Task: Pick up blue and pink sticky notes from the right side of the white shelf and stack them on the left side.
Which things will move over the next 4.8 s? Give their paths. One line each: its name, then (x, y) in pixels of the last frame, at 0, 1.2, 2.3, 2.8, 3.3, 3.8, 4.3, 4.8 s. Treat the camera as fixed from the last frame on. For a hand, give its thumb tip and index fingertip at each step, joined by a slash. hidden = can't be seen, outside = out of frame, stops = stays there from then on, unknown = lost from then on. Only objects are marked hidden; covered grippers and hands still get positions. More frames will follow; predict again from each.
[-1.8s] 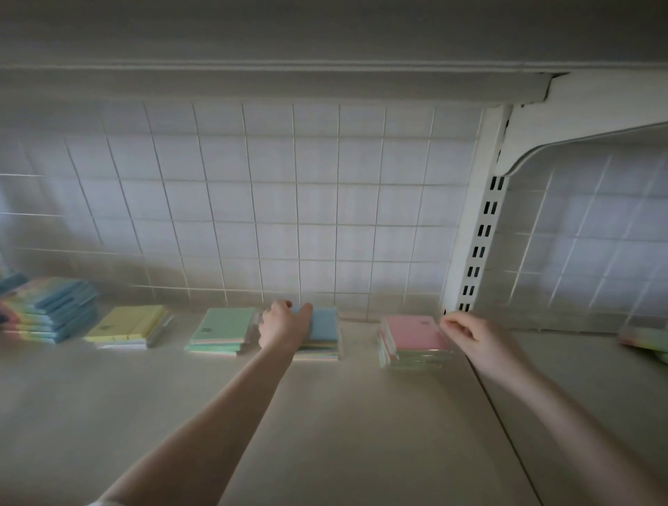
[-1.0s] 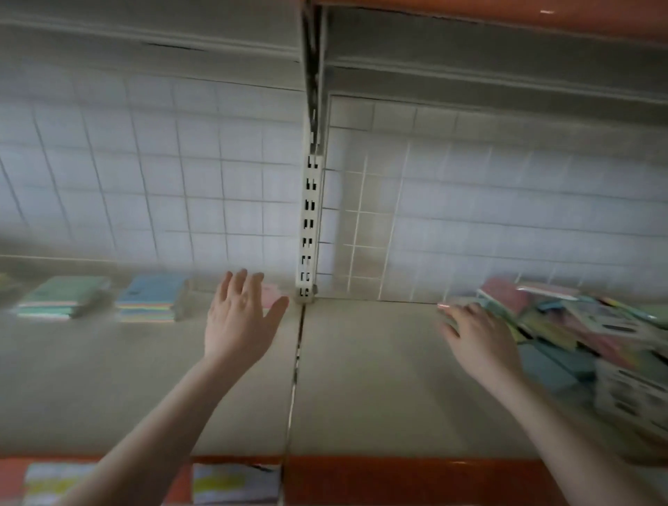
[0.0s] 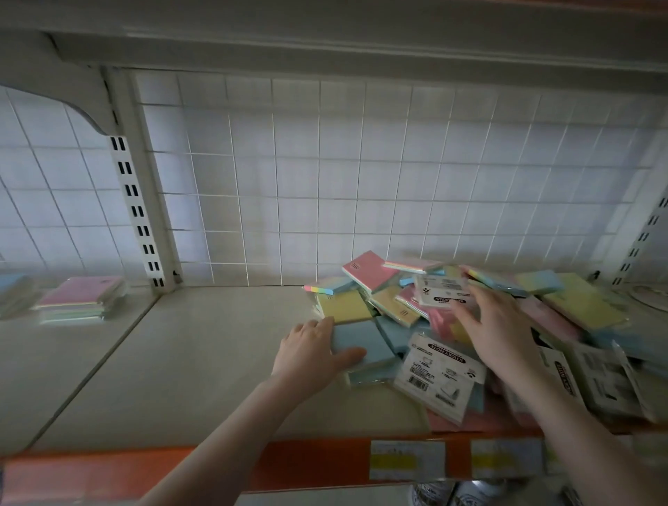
blue sticky note pad: (360, 342) (326, 333) outside outside outside outside outside outside
pink sticky note pad: (441, 291) (427, 284) (166, 283) (71, 277) (103, 284) (81, 283) stops
left hand: (362, 345)/(334, 324) (323, 340)/(309, 318) (8, 315)/(5, 315) outside outside outside outside outside
right hand: (450, 302)/(465, 278) (440, 287)/(444, 271) (185, 272)/(187, 278) (91, 262)/(93, 271) (120, 271)/(129, 278) (109, 260)/(120, 256) (122, 278)/(128, 279) (140, 284)/(151, 280)

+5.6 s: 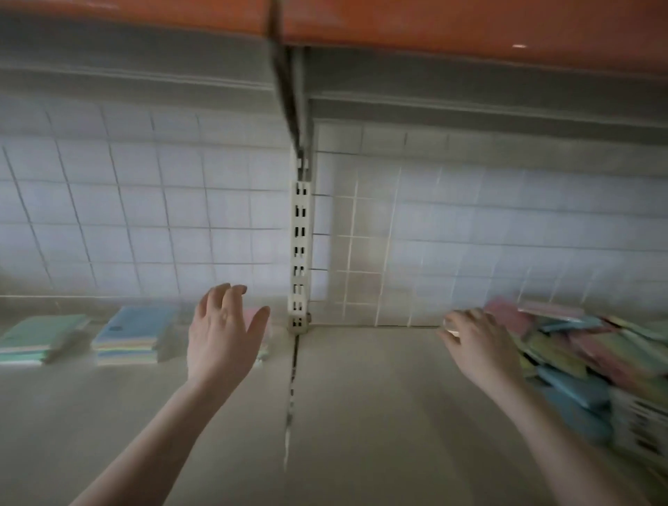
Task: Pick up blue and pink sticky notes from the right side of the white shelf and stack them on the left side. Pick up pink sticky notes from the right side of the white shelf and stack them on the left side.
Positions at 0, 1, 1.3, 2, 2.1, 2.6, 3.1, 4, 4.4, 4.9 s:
pink sticky note pad: (508, 316) (508, 316) (507, 315) (506, 314) (507, 314) (514, 307) (428, 308) (123, 337) (105, 353) (140, 337)
pink sticky note pad: (551, 311) (551, 311) (555, 312) (555, 308) (557, 307) (567, 307) (504, 300) (257, 305) (242, 312) (240, 319)
left hand: (262, 307)/(241, 287) (502, 308)/(479, 292) (498, 308)/(477, 294) (500, 320)/(480, 305) (501, 322)/(488, 317) (500, 299)/(497, 306) (406, 287)/(410, 307) (101, 302)/(114, 314) (85, 318)/(98, 324) (126, 300)/(137, 310)
right hand: (441, 331)/(452, 328) (581, 320)/(561, 298) (574, 307)/(567, 315) (573, 318)/(565, 288) (576, 317)/(569, 289) (583, 302)/(581, 294) (520, 293)/(518, 289) (267, 288)/(269, 296) (245, 292)/(261, 307) (265, 295)/(267, 293)

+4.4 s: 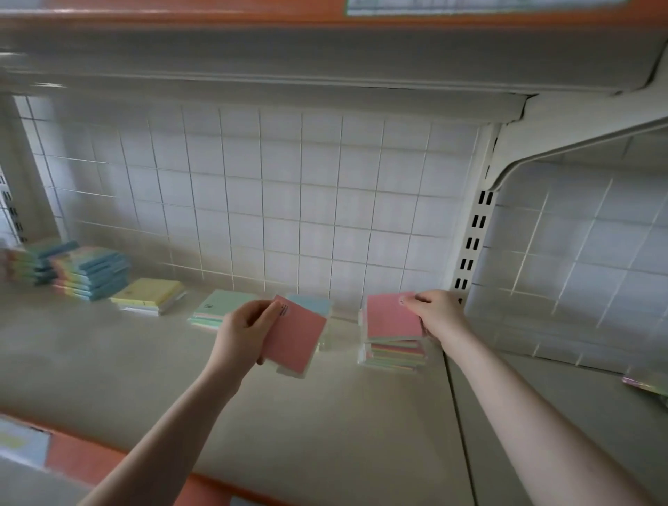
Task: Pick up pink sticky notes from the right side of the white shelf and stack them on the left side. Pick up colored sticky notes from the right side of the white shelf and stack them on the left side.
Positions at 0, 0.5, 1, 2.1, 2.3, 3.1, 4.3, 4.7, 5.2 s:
pink sticky note pad: (292, 336) (320, 327) (395, 311) (399, 320) stops
rainbow striped sticky note pad: (647, 382) (647, 382) (647, 382) (647, 382) (647, 382) (647, 382) outside outside (597, 367)
left hand: (279, 302)/(288, 309) (311, 291)/(318, 301) (404, 282)/(402, 290) (419, 294)/(416, 285) (476, 305)/(467, 291) outside outside outside/(661, 373) (613, 374)/(593, 353)
right hand: (400, 297)/(410, 314) (419, 303)/(417, 301) (530, 343)/(528, 344) (662, 393)/(655, 385) outside outside outside outside outside

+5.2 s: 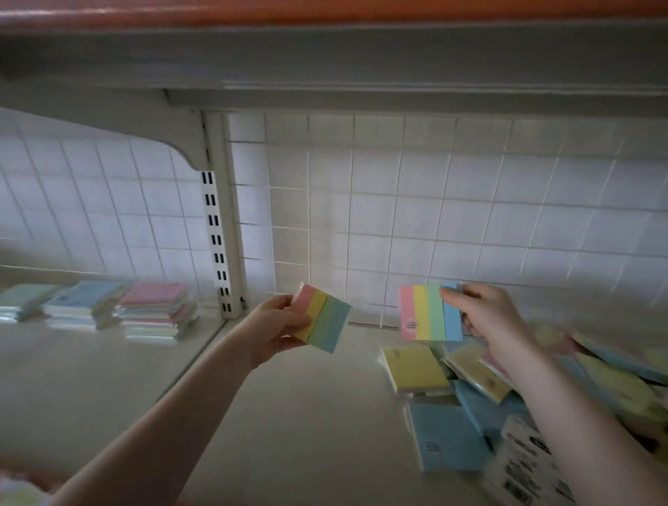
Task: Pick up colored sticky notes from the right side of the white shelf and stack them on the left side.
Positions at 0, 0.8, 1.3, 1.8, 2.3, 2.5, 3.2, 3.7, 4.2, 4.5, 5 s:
rainbow striped sticky note pad: (318, 318) outside outside outside outside outside outside outside stops
rainbow striped sticky note pad: (431, 313) (90, 297) outside outside outside outside outside stops
left hand: (310, 322)/(311, 306) outside outside outside outside outside outside outside outside outside (27, 353)/(45, 320)
right hand: (440, 289)/(445, 306) (113, 278)/(110, 292) outside outside outside outside outside outside (46, 338)/(52, 320) (105, 364)/(117, 346) (203, 402)/(236, 384)

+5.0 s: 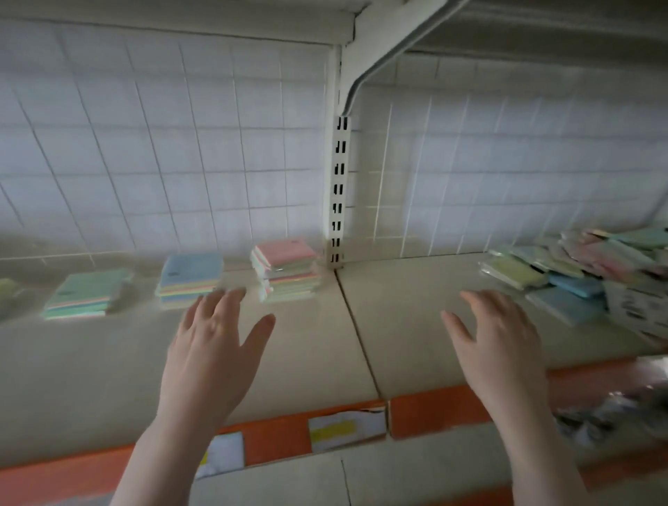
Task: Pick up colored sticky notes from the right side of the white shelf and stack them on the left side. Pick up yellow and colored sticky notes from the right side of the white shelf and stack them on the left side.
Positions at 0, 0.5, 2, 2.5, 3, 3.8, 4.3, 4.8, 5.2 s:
yellow sticky note pad: (514, 271) (514, 271) (507, 271) (513, 275) (538, 255) (316, 331) (168, 326) (21, 310) outside
rainbow striped sticky note pad: (605, 257) (605, 257) (601, 263) (624, 259) (635, 240) (426, 285) (296, 262) (165, 274) (32, 305)
left hand: (267, 314)/(242, 285) (515, 284)/(473, 262) (518, 270)/(478, 248) (521, 273)/(493, 253) (530, 246)/(533, 240) (305, 312)/(303, 315) (155, 310)/(147, 307) (6, 286)/(6, 286) outside
right hand: (448, 314)/(465, 295) (642, 284)/(640, 270) (607, 261)/(587, 237) (619, 258)/(625, 235) (637, 230)/(640, 228) (428, 276)/(435, 276) (300, 249)/(305, 253) (168, 258)/(178, 260) (36, 292)/(46, 295)

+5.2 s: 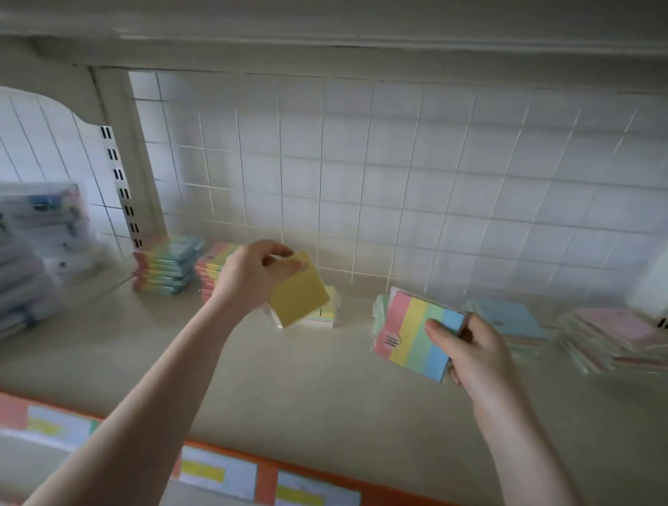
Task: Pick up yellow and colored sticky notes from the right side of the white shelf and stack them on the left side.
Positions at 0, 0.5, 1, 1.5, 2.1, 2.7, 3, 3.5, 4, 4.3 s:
yellow sticky note pad: (295, 289) (319, 290) (313, 294) (313, 299) (295, 292) stops
rainbow striped sticky note pad: (419, 334) (404, 328) (421, 335) (413, 340) (294, 266) (172, 227) (165, 233) (162, 241) stops
left hand: (301, 261)/(293, 254) (326, 264)/(331, 266) (320, 271)/(328, 274) (311, 274)/(329, 276) (169, 286)/(172, 291) (105, 300)/(112, 304) (103, 303)/(107, 304) (106, 302)/(112, 301) (143, 300)/(144, 291) (231, 314)/(230, 297)
right hand: (426, 323)/(434, 329) (412, 320)/(419, 324) (427, 327)/(432, 332) (419, 334)/(424, 335) (318, 261)/(319, 266) (193, 219)/(196, 223) (180, 229)/(188, 230) (186, 228)/(193, 235) (299, 280)/(306, 274) (388, 332)/(399, 320)

